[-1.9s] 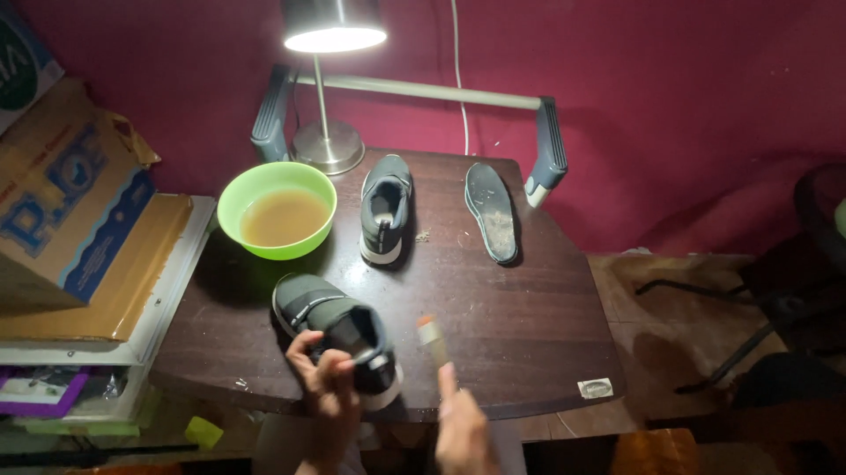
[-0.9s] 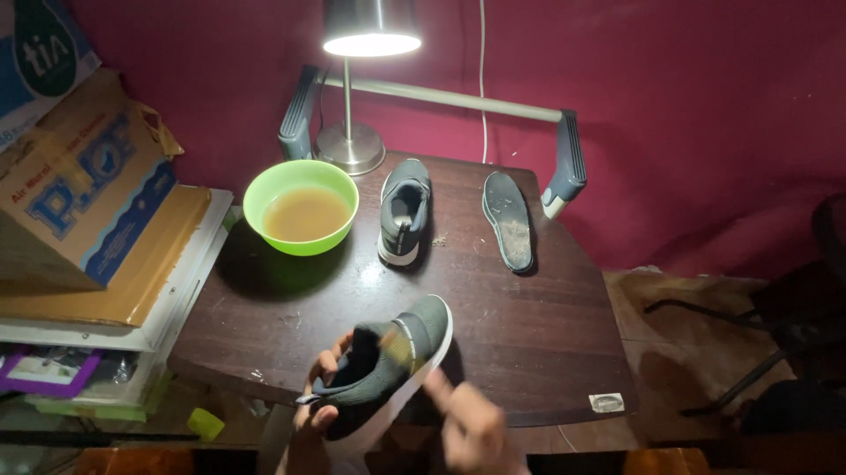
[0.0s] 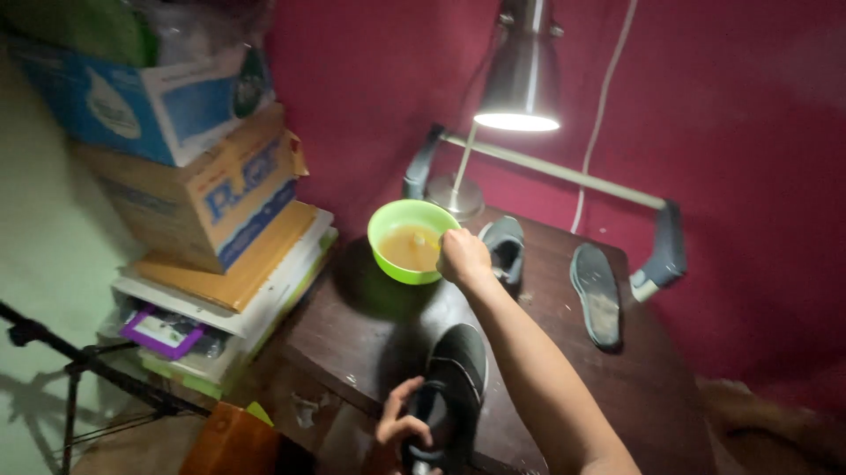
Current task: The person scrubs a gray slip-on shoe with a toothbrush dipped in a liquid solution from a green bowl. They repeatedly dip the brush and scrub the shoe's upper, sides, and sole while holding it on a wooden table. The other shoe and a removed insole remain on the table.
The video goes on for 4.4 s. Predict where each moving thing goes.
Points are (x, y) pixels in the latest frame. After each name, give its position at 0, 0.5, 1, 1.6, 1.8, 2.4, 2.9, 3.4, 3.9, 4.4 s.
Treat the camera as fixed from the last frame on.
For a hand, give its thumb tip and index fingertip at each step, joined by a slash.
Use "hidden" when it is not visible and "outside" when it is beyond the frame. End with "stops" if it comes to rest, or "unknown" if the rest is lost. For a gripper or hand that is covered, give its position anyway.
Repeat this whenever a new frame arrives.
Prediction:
gray slip-on shoe with white sole: (452, 393) (450, 390) (455, 400) (460, 408) (461, 408) (451, 388) (447, 376) stops
yellow toothbrush with orange tip: (436, 245) (441, 247) (447, 249) (440, 252) (455, 235) (498, 268) (492, 395) (509, 371) (508, 379) (509, 372)
left hand: (441, 466)/(426, 449) (451, 445)/(450, 453) (448, 438)/(436, 410) (407, 408)/(468, 348) (419, 410)/(456, 358) (429, 431)/(424, 362) (439, 405)/(410, 416) (434, 403)/(398, 428) stops
right hand: (453, 258)/(448, 256) (462, 254)/(453, 261) (457, 266)/(455, 252) (455, 272)/(448, 259) (465, 259)/(461, 236) (512, 275)/(494, 259) (519, 451)/(507, 415) (528, 432)/(517, 385) (537, 438)/(519, 393) (535, 415)/(517, 386)

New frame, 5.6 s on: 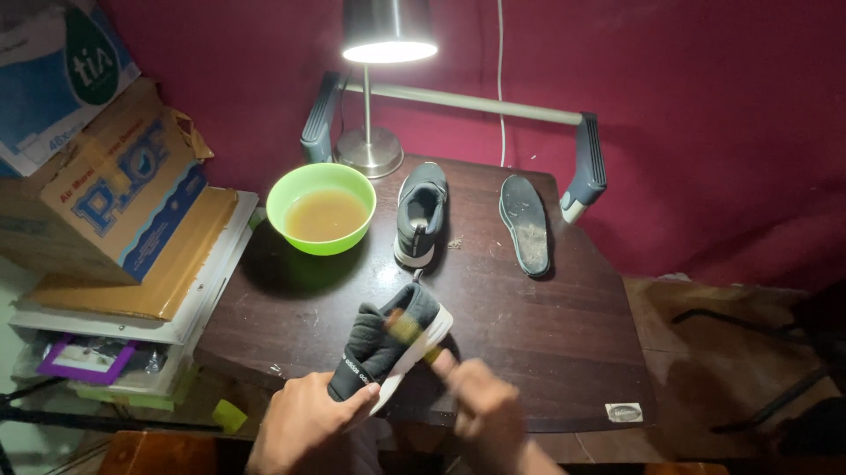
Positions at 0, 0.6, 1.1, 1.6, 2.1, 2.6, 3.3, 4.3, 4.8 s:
yellow toothbrush with orange tip: (426, 346) (413, 371) (416, 376) (424, 369) (435, 363) (435, 353) (457, 352) (423, 343) (419, 393)
left hand: (376, 385)/(343, 409) (390, 390)/(343, 367) (375, 406)/(339, 343) (370, 410)/(339, 338) (358, 410)/(342, 337) (351, 410)/(348, 340) (377, 401)/(344, 336) (376, 392)/(344, 338) (382, 388)/(337, 336)
right hand: (463, 378)/(434, 355) (444, 413)/(430, 385) (438, 441)/(431, 390) (474, 439)/(436, 380) (481, 415)/(445, 371) (473, 413)/(449, 364) (488, 418)/(469, 369) (453, 387)/(433, 350) (443, 429)/(427, 413)

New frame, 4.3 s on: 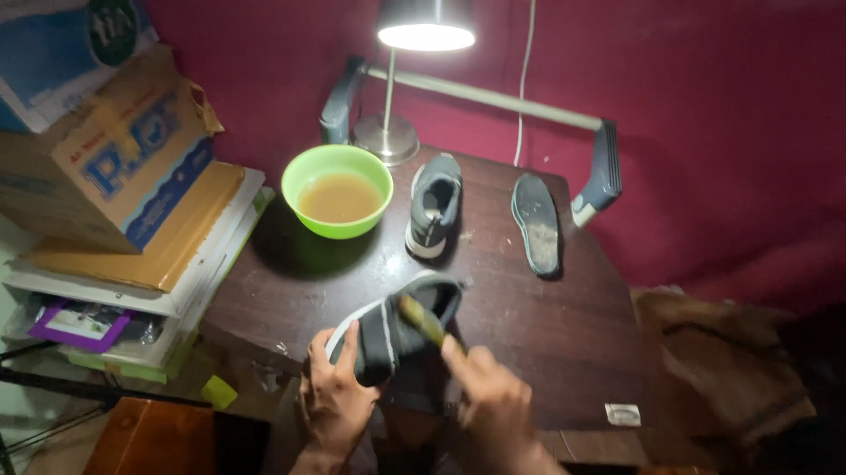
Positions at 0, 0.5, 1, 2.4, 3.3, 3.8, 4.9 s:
yellow toothbrush with orange tip: (435, 332) (429, 381) (440, 358) (427, 372) (450, 364) (461, 327) (457, 320)
left hand: (382, 379)/(354, 323) (388, 375)/(346, 321) (390, 366)/(340, 325) (366, 363)/(338, 397) (356, 349)/(330, 396) (357, 350)/(330, 397) (360, 345)/(331, 388)
right hand: (463, 378)/(444, 340) (451, 419)/(437, 401) (464, 402)/(451, 372) (444, 401)/(438, 388) (482, 404)/(458, 384) (481, 362)/(471, 347) (486, 380)/(471, 339)

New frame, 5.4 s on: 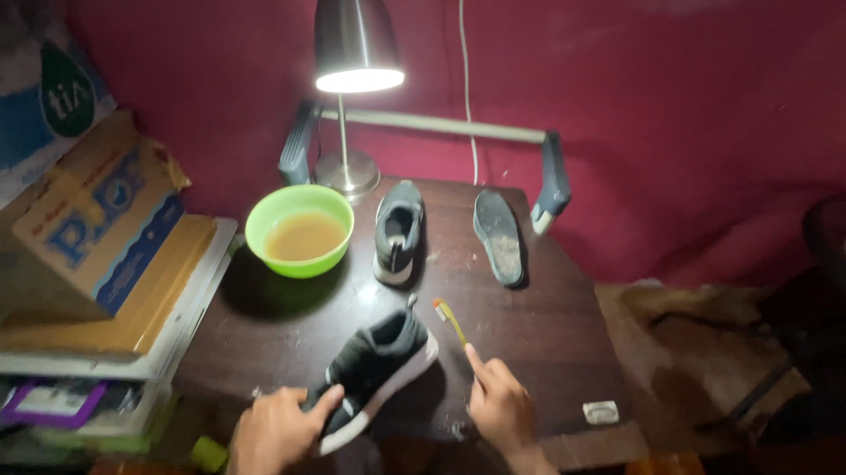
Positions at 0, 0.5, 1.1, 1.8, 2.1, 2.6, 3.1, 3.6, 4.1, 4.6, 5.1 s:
gray slip-on shoe with white sole: (368, 375) (367, 382) (366, 384) (372, 397) (372, 394) (370, 389) (319, 372) (299, 369) (312, 374) stops
yellow toothbrush with orange tip: (457, 331) (458, 330) (425, 378) (437, 393) (469, 385) (463, 374) (501, 373) (485, 389) (418, 376) (412, 389) (406, 386)
left hand: (341, 390)/(312, 424) (346, 402)/(320, 377) (348, 412)/(319, 392) (342, 426)/(335, 417) (341, 421)/(332, 414) (345, 424)/(331, 411) (292, 396)/(279, 352) (403, 372)/(387, 310) (377, 375)/(375, 350) (378, 392)/(367, 393) (376, 398)/(369, 397)
right hand: (481, 382)/(467, 346) (483, 387)/(470, 351) (456, 427)/(429, 397) (485, 450)/(451, 410) (496, 438)/(480, 401) (486, 425)/(473, 391) (517, 419)/(512, 388) (502, 434)/(496, 402) (436, 431)/(428, 391) (433, 430)/(416, 410) (431, 429)/(413, 401)

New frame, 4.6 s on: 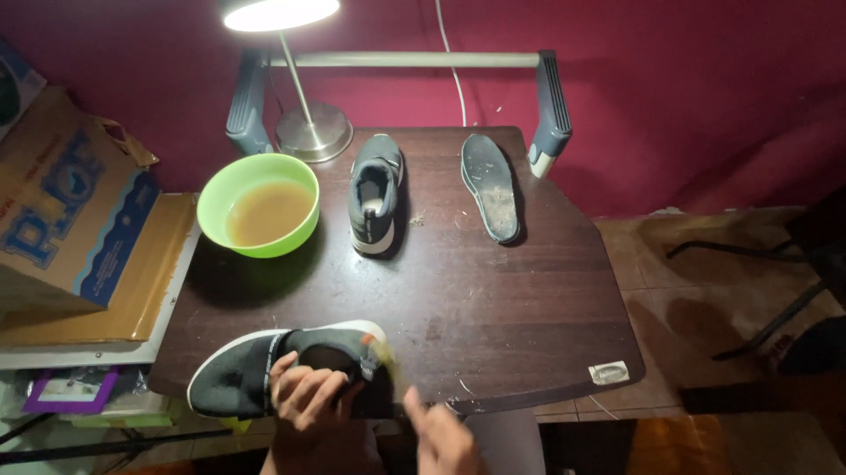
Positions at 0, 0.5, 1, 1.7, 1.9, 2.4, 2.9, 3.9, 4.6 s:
yellow toothbrush with orange tip: (395, 372) (387, 372) (401, 361) (382, 372) (438, 342) (368, 346) (352, 342) (463, 337) (441, 289)
left hand: (357, 380)/(346, 382) (357, 386)/(349, 386) (357, 384)/(346, 385) (357, 385)/(344, 386) (343, 343)/(332, 345) (334, 330)/(322, 357) (331, 331)/(325, 356) (361, 375)/(330, 322) (285, 333)/(281, 329)
right hand: (421, 413)/(401, 395) (417, 414)/(394, 389) (427, 411)/(411, 381) (414, 423)/(395, 397) (453, 397)/(446, 360) (387, 416)/(377, 367) (376, 409)/(366, 362) (478, 387)/(472, 350) (456, 331)/(449, 293)

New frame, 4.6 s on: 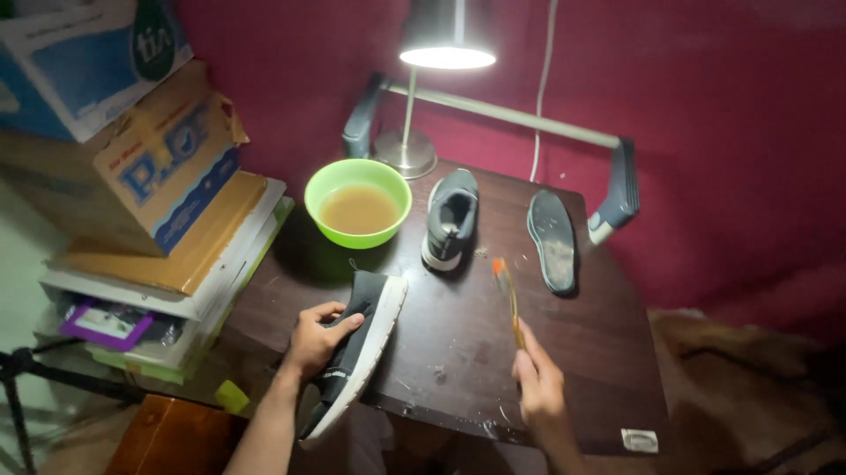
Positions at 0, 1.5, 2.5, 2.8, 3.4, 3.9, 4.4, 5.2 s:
gray slip-on shoe with white sole: (352, 354) (355, 349) (359, 347) (359, 348) (361, 352) (389, 350) stops
yellow toothbrush with orange tip: (514, 314) (396, 205) (394, 207) (390, 209) (398, 202) (498, 306) (452, 329) (431, 335)
left hand: (359, 319)/(352, 316) (343, 320)/(337, 339) (347, 320)/(337, 338) (346, 320)/(344, 336) (346, 320)/(348, 334) (397, 321)/(389, 316) stops
right hand: (523, 355)/(519, 320) (411, 208)/(402, 206) (414, 238)/(403, 214) (415, 241)/(400, 219) (417, 242)/(406, 204) (499, 334)/(499, 318) (489, 377)/(459, 324) (461, 408)/(446, 334)

